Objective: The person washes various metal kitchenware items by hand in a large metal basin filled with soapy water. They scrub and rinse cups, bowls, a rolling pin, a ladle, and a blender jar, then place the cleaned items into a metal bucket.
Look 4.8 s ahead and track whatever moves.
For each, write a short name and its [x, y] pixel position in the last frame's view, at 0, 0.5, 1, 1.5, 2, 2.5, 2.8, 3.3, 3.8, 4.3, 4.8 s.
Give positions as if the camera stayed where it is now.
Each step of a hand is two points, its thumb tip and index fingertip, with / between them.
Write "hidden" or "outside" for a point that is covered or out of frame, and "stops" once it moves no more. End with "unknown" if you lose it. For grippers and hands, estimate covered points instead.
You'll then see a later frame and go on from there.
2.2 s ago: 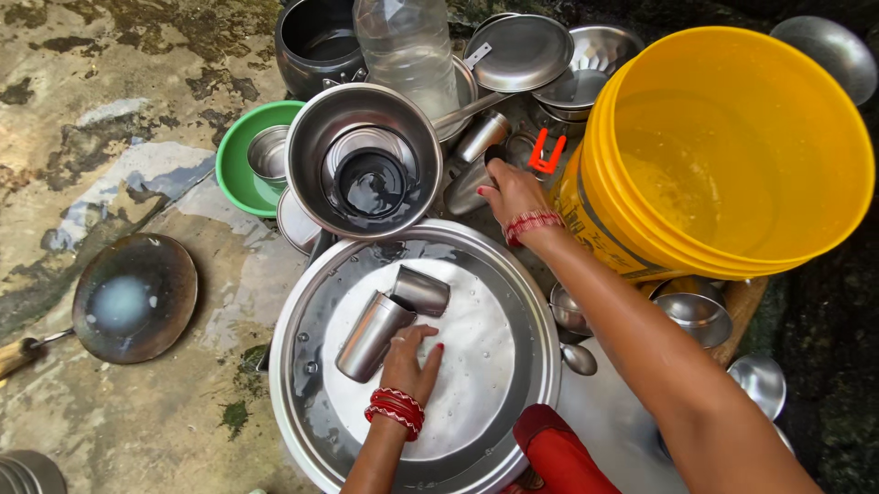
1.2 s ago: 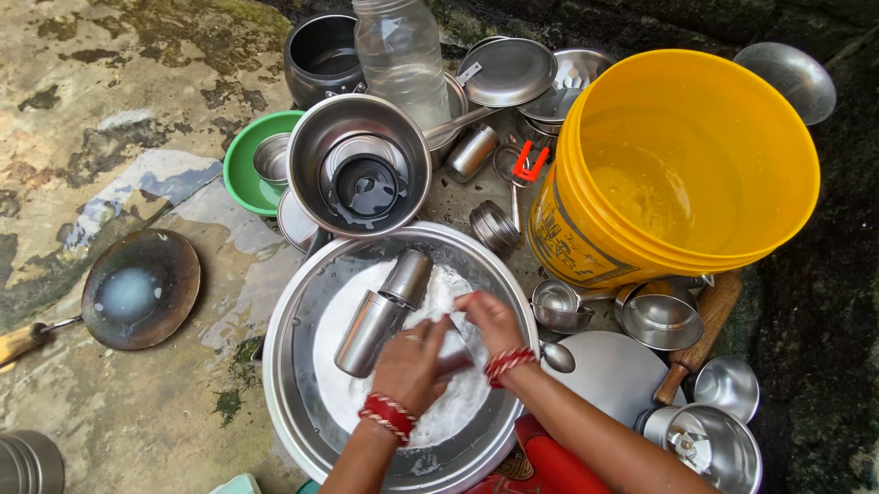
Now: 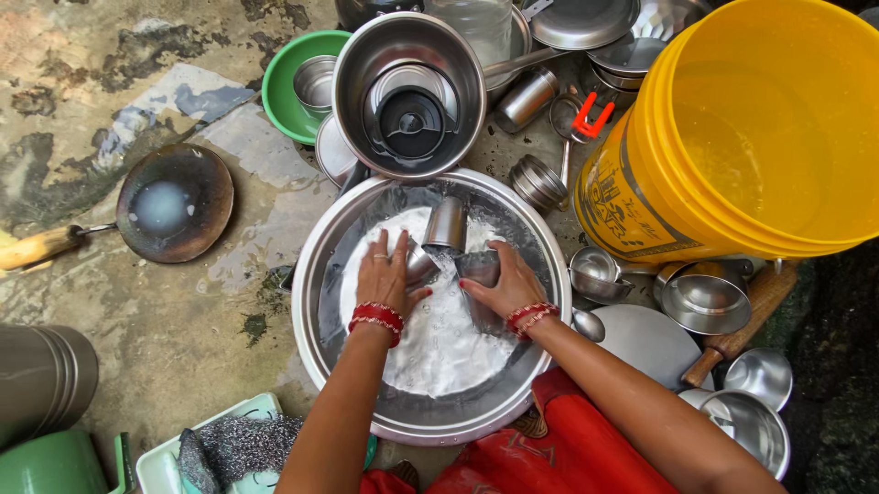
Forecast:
tall steel tumbler: [412, 268] [425, 330] [424, 359] [403, 335] [397, 346] [421, 372] [396, 363] outside hidden hidden hidden
short steel cup: [445, 225] [445, 225] [445, 225] [399, 233] [420, 259] [439, 263] [376, 314] outside hidden hidden hidden
tall steel tumbler: [479, 285] [459, 376] [478, 259] [398, 302] [385, 303] [423, 323] [388, 337] outside hidden hidden hidden
stack of small steel bowls: [537, 182] [537, 182] [537, 182] [537, 182] [537, 182] [537, 182] [537, 182] [537, 182] [537, 182] [538, 182] [405, 318]
left hand: [429, 291]/[408, 232] [397, 296]/[417, 308] [418, 326]/[435, 320] [426, 341]/[368, 283] [381, 323]/[375, 301] [413, 345]/[409, 320] [405, 356]/[339, 285] outside outside [410, 291]/[406, 274] [386, 293]/[393, 306]
right hand: [462, 288]/[491, 244] [452, 307]/[413, 333] [507, 235]/[490, 234] [425, 256]/[388, 245] [423, 281]/[427, 239] [462, 242]/[435, 252] [414, 291]/[390, 266] [406, 324]/[394, 301] [452, 268]/[448, 254] [536, 190]/[540, 191] [477, 255]/[474, 253]

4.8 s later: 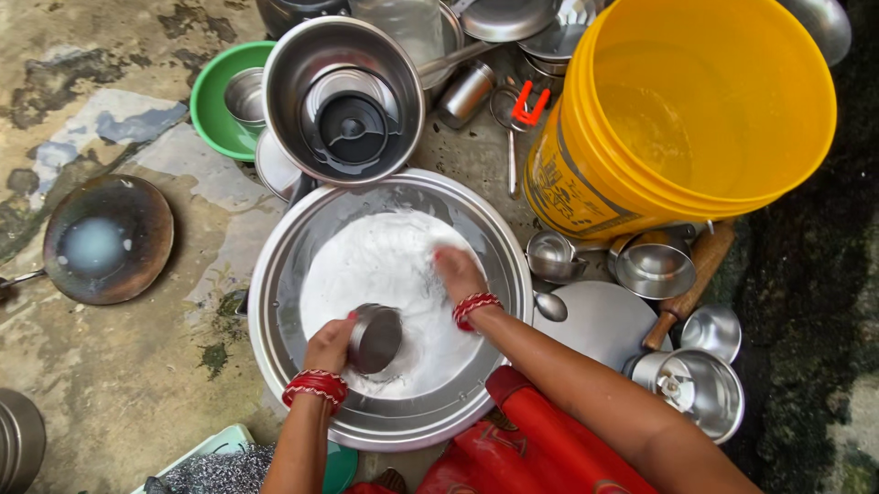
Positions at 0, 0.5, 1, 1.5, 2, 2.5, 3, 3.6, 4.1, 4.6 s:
stack of small steel bowls: [372, 338] [388, 303] [403, 330] [405, 294] [348, 303] outside hidden hidden hidden hidden
small steel bowl: [552, 257] [552, 257] [552, 257] [552, 257] [552, 257] [559, 272] [389, 381] [376, 330] [405, 303] [408, 283]
left hand: [349, 316]/[359, 327] [348, 307]/[364, 306] [353, 313]/[360, 321] [366, 312]/[370, 314] [370, 298]/[320, 270] outside [73, 372]/[19, 362] [389, 365]/[394, 347] [393, 283]/[403, 274] [363, 287]/[384, 273]
right hand: [433, 263]/[431, 261] [357, 360]/[339, 323] [401, 344]/[412, 318] [400, 324]/[403, 321] [465, 282]/[478, 259] [556, 245]/[555, 244] [405, 373]/[406, 365] [394, 300]/[387, 295] [421, 278]/[402, 278] [443, 244]/[403, 261]

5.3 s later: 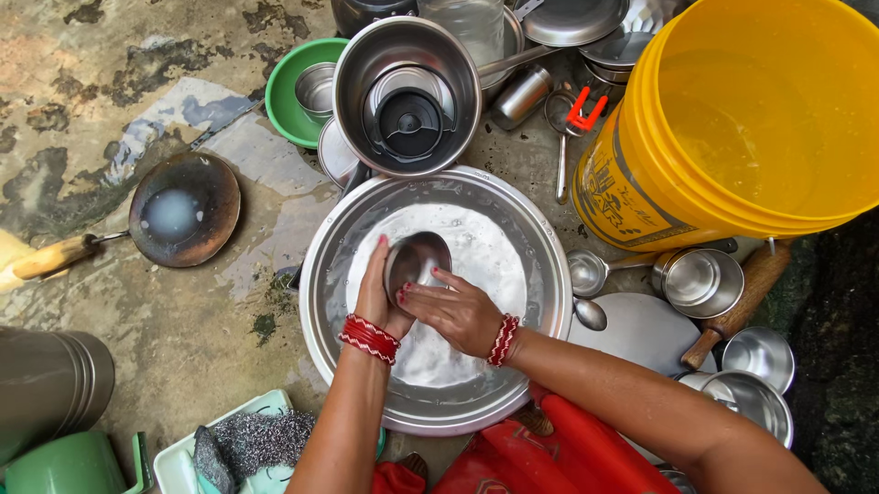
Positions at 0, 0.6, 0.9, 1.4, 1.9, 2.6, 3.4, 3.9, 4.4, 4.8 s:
small steel bowl: [416, 269] [410, 276] [385, 308] [418, 299] [426, 306] outside hidden hidden hidden hidden
long-handled steel ladle: [585, 273] [585, 273] [585, 273] [585, 273] [585, 273] [591, 275] [583, 264] [416, 284] [360, 206] [349, 105]
left hand: [383, 243]/[412, 246] [383, 261]/[406, 255] [365, 278]/[389, 284] [395, 271]/[399, 273] [395, 279]/[413, 285] outside [198, 264]/[184, 252] [389, 261]/[392, 258] [447, 245]/[344, 169] [370, 170]/[365, 159]
right hand: [411, 323]/[393, 306] [419, 321]/[411, 304] [487, 255]/[480, 251] [429, 291]/[423, 286] [464, 281]/[454, 287] [581, 253]/[591, 254] [603, 252]/[614, 253] [432, 277]/[440, 277] [414, 240]/[397, 244] [413, 288]/[409, 325]

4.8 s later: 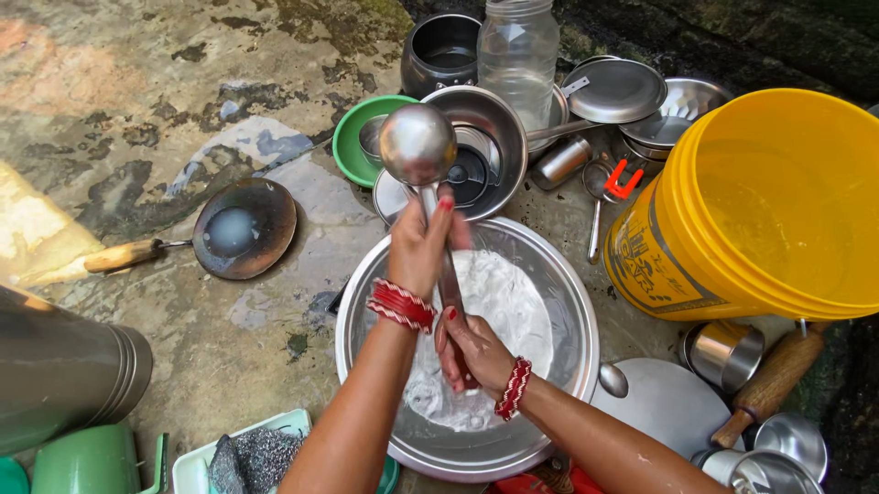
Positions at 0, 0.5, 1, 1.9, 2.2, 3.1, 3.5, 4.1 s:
long-handled steel ladle: [418, 144] [420, 248] [450, 264] [471, 223] [445, 282] [297, 152] [263, 146] outside
left hand: [430, 198]/[424, 190] [414, 289]/[420, 290] [448, 298]/[435, 308] [468, 306]/[468, 291] [404, 302]/[403, 305] [361, 199]/[381, 193] [332, 249]/[348, 255] outside
right hand: [449, 311]/[440, 347] [517, 285]/[501, 298] [442, 243]/[439, 236] [484, 259]/[492, 257] [467, 292]/[478, 285] [425, 282]/[406, 313] [353, 351]/[351, 365] [533, 275]/[539, 268]

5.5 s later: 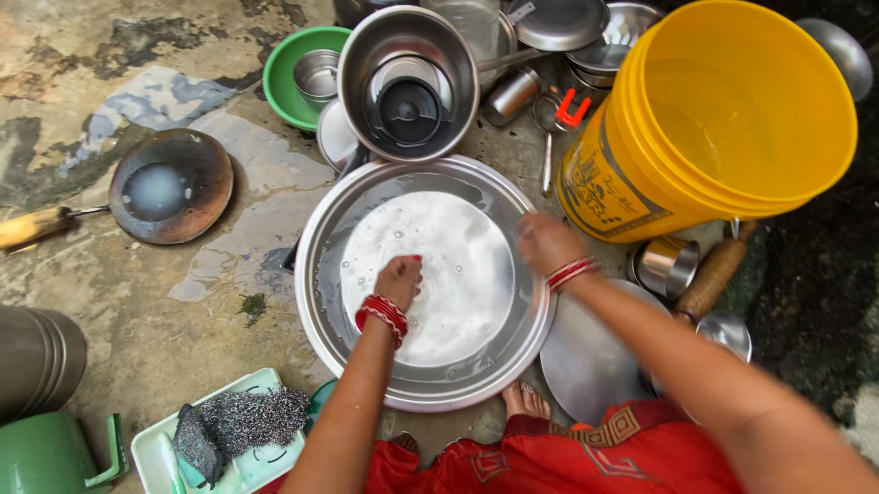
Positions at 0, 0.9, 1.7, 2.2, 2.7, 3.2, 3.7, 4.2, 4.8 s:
steel spoon: hidden [409, 293] [160, 310] outside hidden hidden hidden hidden hidden
straight-sided steel container: [666, 265] [666, 265] [666, 265] [666, 265] [607, 261] [546, 258] [407, 283] [406, 280] [403, 267]
left hand: [418, 261]/[421, 265] [406, 301]/[404, 301] [159, 276]/[166, 265] outside [339, 250]/[347, 241] [414, 282]/[411, 272] [414, 314]/[422, 293] [387, 254]/[406, 263] [323, 233]/[363, 261]
right hand: [530, 243]/[530, 234] [415, 268]/[406, 269] [365, 280]/[358, 262] [373, 277]/[372, 269] [626, 272]/[618, 263] [555, 228]/[555, 224] [407, 255]/[413, 248] [426, 228]/[416, 225] [422, 221]/[391, 251]

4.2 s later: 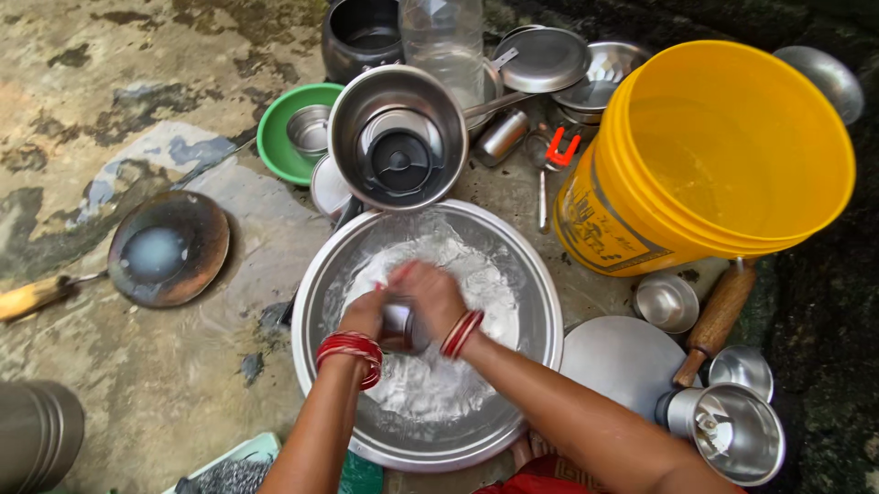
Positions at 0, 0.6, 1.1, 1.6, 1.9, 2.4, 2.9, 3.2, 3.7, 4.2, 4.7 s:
straight-sided steel container: [400, 322] [391, 312] [380, 334] [381, 331] [382, 321] [371, 294] [376, 304] [404, 294] [357, 289] outside outside
left hand: [380, 297]/[399, 305] [312, 283]/[353, 309] [373, 315]/[360, 302] [379, 315]/[359, 296] [358, 298]/[382, 302] [344, 291]/[369, 284] [356, 298]/[373, 296] [361, 312]/[369, 312] [362, 285]/[324, 270] outside [23, 332]/outside
right hand: [415, 273]/[405, 269] [409, 267]/[382, 296] [400, 321]/[396, 318] [393, 306]/[384, 317] [370, 358]/[368, 347] [374, 336]/[380, 337] [377, 330]/[379, 335] [409, 314]/[418, 314] [380, 298]/[369, 304] [369, 320]/[357, 307] [482, 289]/[485, 285]

